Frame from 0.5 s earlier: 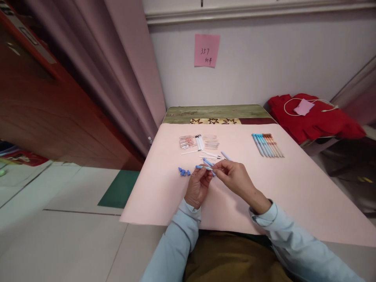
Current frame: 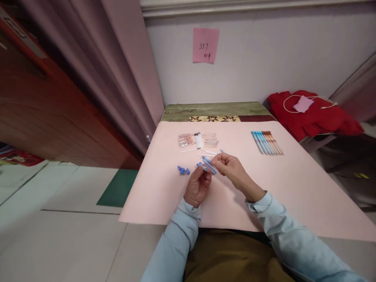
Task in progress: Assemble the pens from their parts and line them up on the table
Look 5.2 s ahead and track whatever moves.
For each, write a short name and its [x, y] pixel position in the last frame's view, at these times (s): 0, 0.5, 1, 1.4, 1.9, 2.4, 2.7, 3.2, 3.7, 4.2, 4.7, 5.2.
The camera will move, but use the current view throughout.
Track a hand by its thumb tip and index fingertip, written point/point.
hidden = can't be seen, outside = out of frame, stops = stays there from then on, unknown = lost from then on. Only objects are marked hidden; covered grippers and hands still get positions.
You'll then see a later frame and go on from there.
blue pen upper section: [202, 166] [194, 163] [199, 164] [201, 165] [203, 167] [196, 164] [195, 163] [195, 162] [194, 161] [193, 161] stops
pale blue pen barrel: hidden hidden hidden hidden hidden [230, 164] [230, 164] [230, 164] [213, 152] [218, 157] [233, 165] [238, 174]
white ink refill: hidden [209, 155] [209, 155] [209, 155] [209, 155] [209, 155] [209, 155] [209, 155] [207, 153] [208, 159] [210, 167] [210, 168]
left hand: [202, 165]/[204, 168] [194, 163]/[197, 163] [200, 165]/[202, 163] [201, 162]/[203, 164] [205, 166]/[206, 171] [195, 165]/[197, 162] [193, 165]/[195, 162] [196, 165]/[198, 161] [196, 164]/[198, 161] [197, 163]/[198, 160] [191, 165]/[194, 161] [191, 164]/[194, 161]
right hand: [212, 160]/[215, 164] [230, 161]/[228, 162] [224, 161]/[223, 163] [210, 165]/[211, 167] [206, 168]/[210, 171] [232, 158]/[230, 160] [237, 164]/[236, 166] [235, 167]/[235, 168] [213, 154]/[213, 154] [216, 161]/[217, 162] [231, 163]/[229, 167] [234, 173]/[236, 173]

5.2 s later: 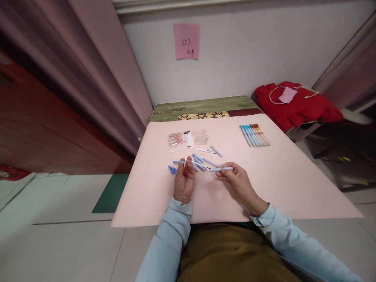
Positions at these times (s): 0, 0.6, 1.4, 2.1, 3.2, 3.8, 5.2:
blue pen upper section: [179, 162] [179, 162] [188, 162] [191, 163] [190, 162] [192, 163] [199, 164]
pale blue pen barrel: [224, 169] [222, 173] [212, 175] [212, 173] [210, 174] [208, 172] [210, 176]
left hand: [180, 164]/[183, 161] [181, 164]/[183, 161] [193, 163]/[194, 162] [199, 165]/[200, 164] [198, 165]/[199, 166] [201, 166]/[202, 167] [208, 169]/[206, 173]
right hand: [221, 169]/[224, 168] [220, 173]/[224, 173] [214, 178]/[215, 177] [214, 173]/[213, 173] [208, 177]/[213, 174] [212, 171]/[213, 180] [207, 180]/[208, 179]

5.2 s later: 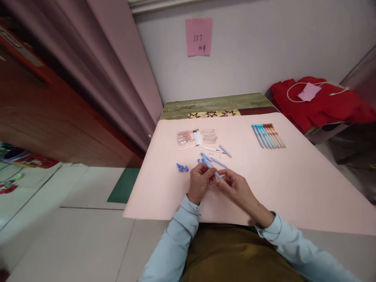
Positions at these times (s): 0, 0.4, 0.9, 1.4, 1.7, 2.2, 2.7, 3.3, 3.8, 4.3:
blue pen upper section: [207, 163] [216, 161] [213, 164] [211, 165] [213, 165] [216, 165] [281, 131] [277, 127] [272, 128] hidden
pale blue pen barrel: [218, 175] [224, 171] [222, 173] [224, 175] [226, 175] [225, 177] [282, 149] [282, 138] [277, 140] hidden
small blue pen end cap: hidden hidden [190, 162] [204, 159] [206, 160] [208, 158] [279, 119] [275, 120] [270, 122] [275, 124]
left hand: [217, 168]/[215, 172] [186, 170]/[185, 164] [191, 165]/[194, 162] [201, 156]/[208, 160] [204, 157]/[211, 162] [211, 159]/[216, 163] [186, 160]/[181, 155] [171, 166]/[163, 164] [173, 166]/[165, 163] [171, 169]/[167, 166]
right hand: [215, 180]/[215, 178] [223, 174]/[223, 175] [224, 176]/[222, 176] [228, 179]/[226, 181] [229, 180]/[228, 182] [228, 184]/[228, 184] [284, 143]/[282, 143] [285, 133]/[285, 134] [283, 132]/[281, 135] [273, 126]/[274, 125]

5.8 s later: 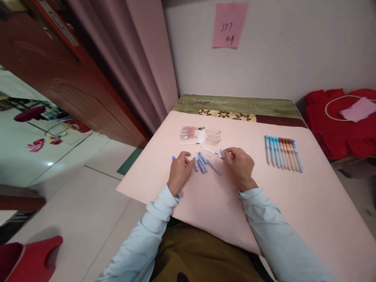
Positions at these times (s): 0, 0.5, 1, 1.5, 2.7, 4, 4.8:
blue pen upper section: [196, 164] [196, 163] [187, 170] [191, 171] [189, 169] [190, 171] [186, 168]
left hand: [193, 161]/[191, 156] [196, 167]/[196, 165] [187, 171]/[189, 169] [193, 174]/[193, 170] [189, 168]/[192, 159] [191, 171]/[193, 167] [186, 167]/[190, 161]
right hand: [226, 152]/[226, 153] [214, 161]/[215, 162] [210, 162]/[214, 164] [204, 169]/[208, 169] [220, 162]/[219, 160] [193, 177]/[198, 175] [202, 170]/[204, 171]

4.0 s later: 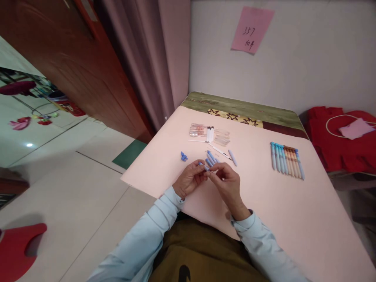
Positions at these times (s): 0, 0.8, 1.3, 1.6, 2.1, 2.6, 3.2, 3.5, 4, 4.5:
blue pen upper section: [211, 163] [211, 163] [211, 163] [211, 163] [211, 163] [211, 163] [211, 163] [213, 164] [218, 168] [219, 171]
blue pen upper section: [211, 156] [211, 156] [211, 156] [211, 156] [211, 156] [211, 156] [211, 156] [214, 159] [220, 161] [220, 162]
left hand: [205, 167]/[205, 163] [200, 162]/[203, 157] [201, 162]/[202, 159] [204, 164]/[205, 161] [207, 166]/[207, 161] [200, 161]/[203, 160] [199, 159]/[201, 162] [199, 159]/[202, 162] [200, 158]/[203, 162] [204, 162]/[205, 164]
right hand: [208, 173]/[212, 171] [212, 167]/[212, 168] [215, 167]/[217, 171] [208, 172]/[211, 178] [212, 173]/[214, 179] [227, 165]/[230, 166] [217, 159]/[218, 157] [213, 165]/[217, 161] [223, 167]/[227, 164] [225, 150]/[224, 152]

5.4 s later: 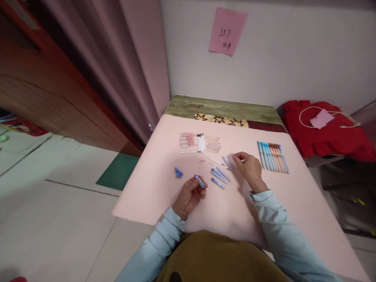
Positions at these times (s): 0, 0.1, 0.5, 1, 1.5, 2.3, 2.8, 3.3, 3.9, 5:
white ink refill: [189, 152] [189, 152] [189, 152] [188, 152] [195, 169] stops
left hand: [199, 179]/[202, 181] [198, 178]/[201, 178] [200, 179]/[203, 179] [200, 180]/[203, 181] [201, 181]/[203, 181] [200, 179]/[203, 180] [196, 177]/[196, 174] [196, 176]/[199, 177] [204, 180]/[205, 181] [201, 177]/[204, 175]
right hand: [235, 157]/[234, 159] [239, 161]/[238, 163] [211, 152]/[209, 152] [195, 151]/[196, 153] [202, 162]/[202, 161] [215, 159]/[215, 158] [223, 175]/[222, 174] [212, 185]/[213, 184] [211, 188]/[210, 188] [239, 171]/[238, 174]

